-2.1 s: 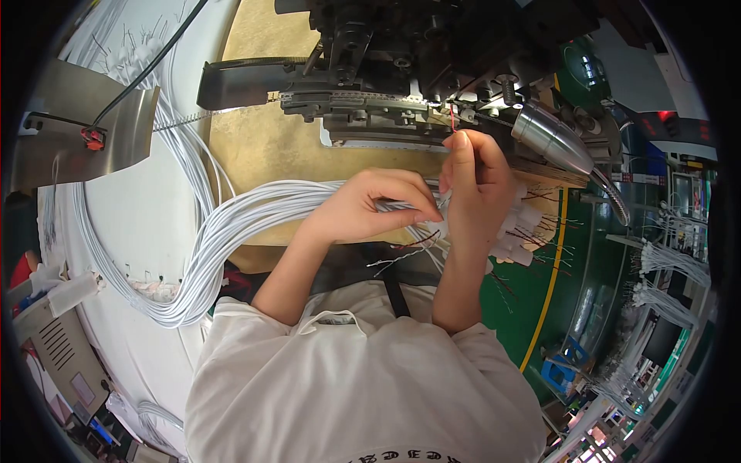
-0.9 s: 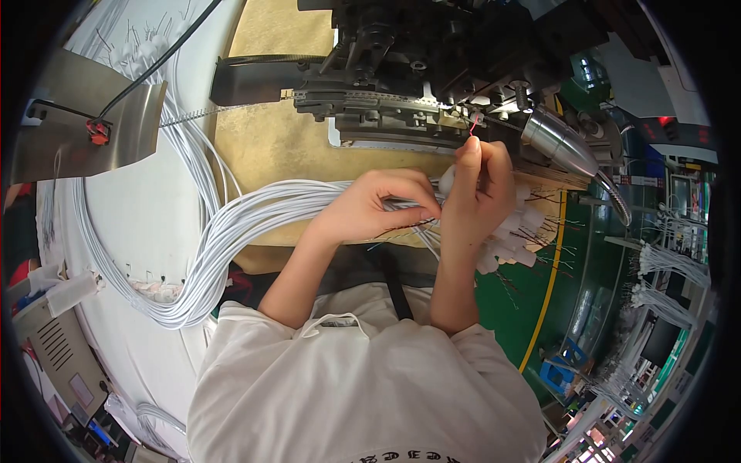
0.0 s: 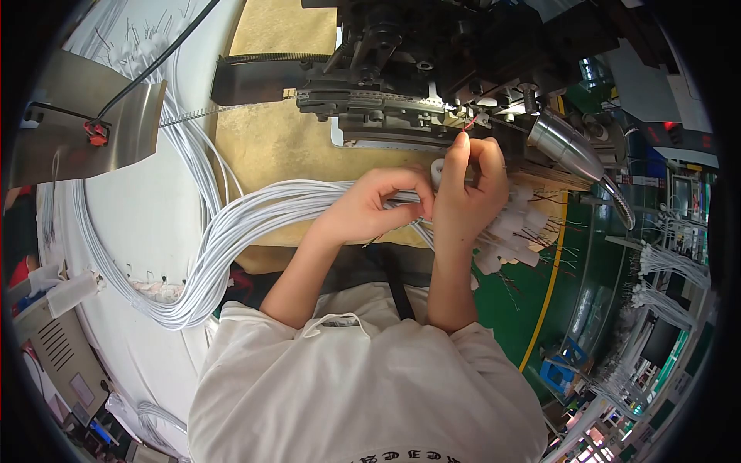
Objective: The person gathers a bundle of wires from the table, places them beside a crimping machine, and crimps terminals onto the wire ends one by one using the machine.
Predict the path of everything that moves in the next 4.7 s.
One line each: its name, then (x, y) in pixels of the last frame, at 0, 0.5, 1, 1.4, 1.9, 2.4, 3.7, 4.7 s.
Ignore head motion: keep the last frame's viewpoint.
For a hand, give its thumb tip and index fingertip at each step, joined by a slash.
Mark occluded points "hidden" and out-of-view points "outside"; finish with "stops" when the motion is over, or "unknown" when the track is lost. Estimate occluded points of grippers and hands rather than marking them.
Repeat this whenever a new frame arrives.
white cable with cylindrical cap: (440, 171) (447, 178) (484, 318) hidden hidden hidden hidden hidden
white cable with cylindrical cap: hidden hidden hidden hidden (473, 288) (473, 288) (468, 302) (393, 329)
left hand: (419, 213)/(430, 211) (420, 218)/(431, 217) (434, 210)/(445, 204) (495, 238)/(508, 230) (472, 255)/(497, 231) (458, 287)/(468, 277) (451, 286)/(455, 280) (440, 264)/(449, 259)
right hand: (462, 139)/(457, 158) (466, 143)/(462, 162) (487, 303)/(461, 297) (469, 275)/(505, 258) (418, 310)/(429, 290) (405, 305)/(412, 287) (413, 306)/(424, 293) (387, 294)/(386, 281)

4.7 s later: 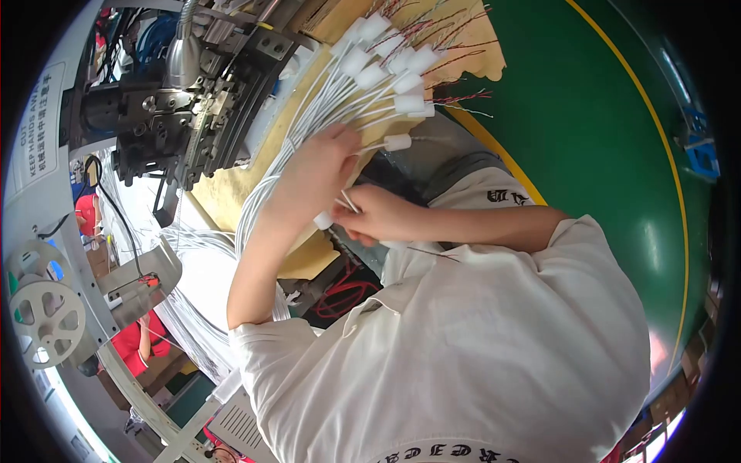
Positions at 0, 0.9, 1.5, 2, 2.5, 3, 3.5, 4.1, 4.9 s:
white cable with cylindrical cap: (394, 241) (373, 124) (355, 40) (326, 118) (307, 135) (289, 138) (286, 128) (280, 107) (279, 106)
white cable with cylindrical cap: hidden hidden (342, 116) (331, 175) (237, 190) (223, 193) (253, 172) (300, 181) (294, 186)
left hand: (351, 157)/(354, 146) (369, 122)/(369, 89) (337, 125)/(334, 105) (332, 181)/(336, 174) (265, 180)/(255, 166) (219, 160)/(221, 154) (241, 157)/(224, 143) (297, 144)/(279, 138) (287, 149)/(272, 142)
right hand: (333, 220)/(335, 210) (374, 197)/(365, 174) (386, 200)/(374, 166) (228, 48)/(220, 64) (214, 122)/(223, 129) (247, 153)/(253, 151) (243, 140)/(244, 139) (218, 107)/(232, 114) (216, 106)/(232, 111)

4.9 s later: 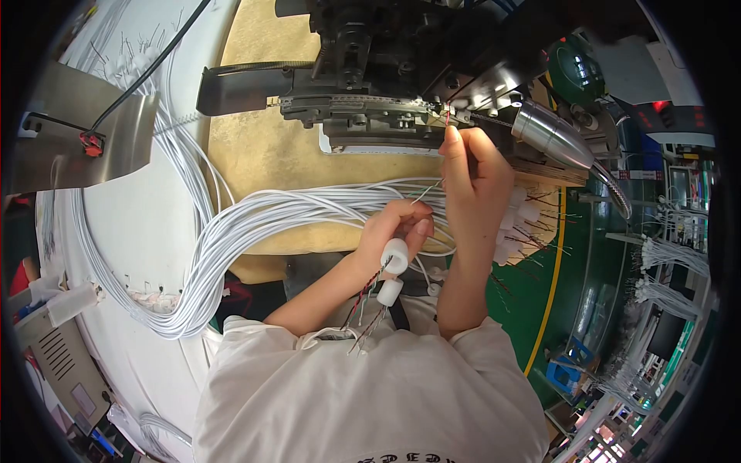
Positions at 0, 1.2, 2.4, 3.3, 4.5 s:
white cable with cylindrical cap: (446, 179) (445, 181) (457, 354) stops
white cable with cylindrical cap: (395, 256) (404, 255) (426, 248) (445, 224) (448, 190)
left hand: (418, 221)/(423, 207) (420, 253)/(412, 226) (413, 242)/(428, 233) (431, 175)/(433, 168) (430, 198)/(433, 192)
right hand: (453, 131)/(448, 153) (445, 133)/(451, 158) (434, 198)/(419, 194) (448, 182)/(433, 186) (458, 136)/(451, 139)

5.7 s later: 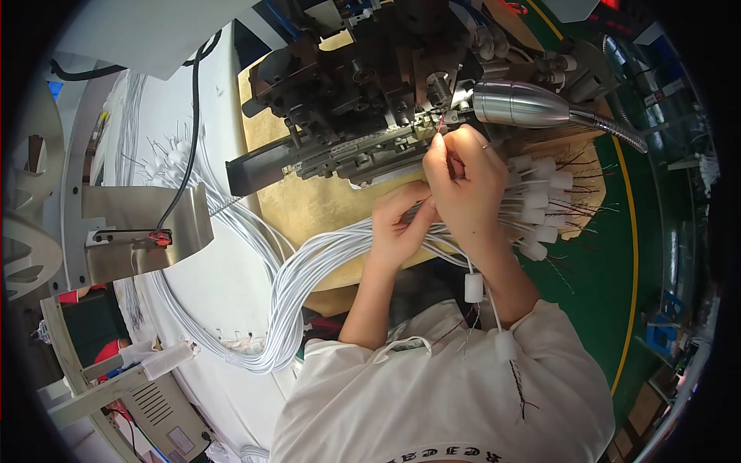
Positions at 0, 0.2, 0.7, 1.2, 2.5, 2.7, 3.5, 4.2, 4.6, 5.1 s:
white cable with cylindrical cap: (446, 191) (446, 193) (457, 207) hidden hidden hidden hidden hidden hidden hidden
white cable with cylindrical cap: hidden hidden hidden hidden (507, 245) (489, 245) (468, 228) (464, 222) (459, 218) (459, 195)
white cable with cylindrical cap: hidden hidden hidden hidden (486, 226) (461, 227) (396, 217) (403, 228) (416, 226) (405, 222)
left hand: (435, 200)/(439, 193) (434, 200)/(438, 193) (432, 208)/(440, 206) (472, 217)/(475, 214) (514, 234)/(501, 224) (493, 236)/(476, 226) (428, 185)/(431, 179) (426, 197)/(426, 181) (428, 203)/(439, 166) (424, 230)/(441, 223)
right hand: (437, 143)/(449, 157) (435, 143)/(448, 155) (445, 161)/(454, 173) (473, 295)/(487, 277) (567, 206)/(561, 194) (519, 212)/(510, 202) (454, 204)/(458, 201) (455, 196)/(457, 191) (452, 189)/(451, 187) (450, 144)/(454, 147)

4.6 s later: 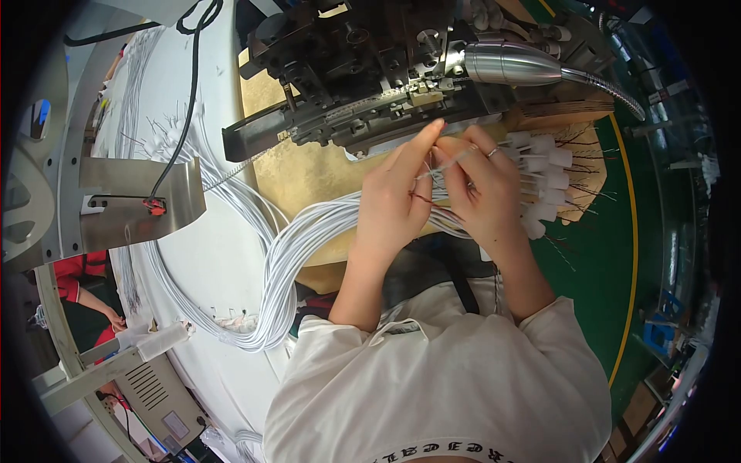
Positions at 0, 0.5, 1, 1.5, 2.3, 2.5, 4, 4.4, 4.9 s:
white cable with cylindrical cap: (454, 183) (455, 166) (451, 171) (456, 159) (448, 160) (449, 160) (483, 269) stops
white cable with cylindrical cap: (410, 189) (399, 186) (399, 190) (401, 190) (398, 186) (405, 180) (446, 208) (458, 218) (463, 219)
left hand: (422, 167)/(432, 128) (418, 195)/(436, 187) (419, 199)/(439, 193) (414, 203)/(439, 191) (418, 192)/(433, 180) (413, 187)/(413, 161) (418, 148)/(417, 112) (415, 147)/(414, 118) (417, 148)/(422, 131)
right hand: (446, 151)/(445, 148) (444, 107)/(447, 111) (434, 109)/(442, 112) (439, 110)/(452, 124) (429, 109)/(441, 117) (434, 110)/(446, 119) (426, 152)/(417, 160) (434, 150)/(419, 166) (435, 153)/(423, 177)

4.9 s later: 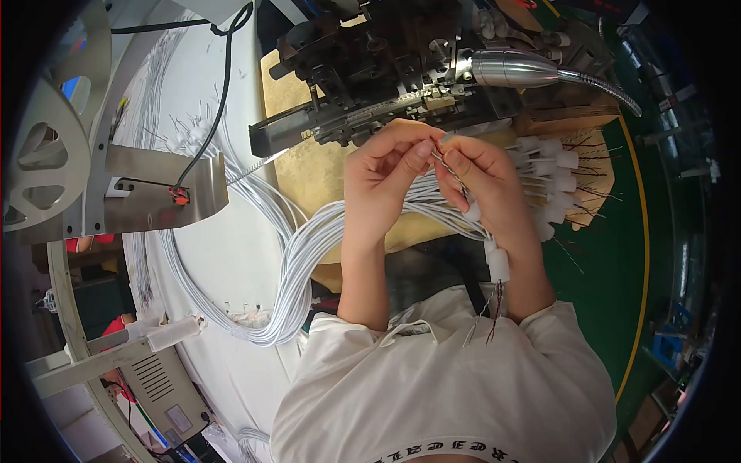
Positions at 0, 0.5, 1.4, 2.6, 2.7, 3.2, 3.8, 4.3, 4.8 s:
white cable with cylindrical cap: (472, 212) (468, 195) (468, 196) (468, 169) (473, 158) (470, 148) (472, 148) (468, 149) (463, 148)
left hand: (430, 146)/(435, 130) (417, 134)/(420, 126) (419, 149)/(414, 128) (433, 155)/(439, 116) (433, 147)/(424, 115) (441, 157)/(439, 154) stops
right hand: (447, 151)/(436, 173) (443, 158)/(434, 160) (442, 158)/(434, 156) (447, 139)/(448, 135) (451, 127)/(454, 128) (444, 112)/(447, 118) (447, 111)/(449, 118) (451, 109)/(457, 121) (443, 108)/(451, 124)

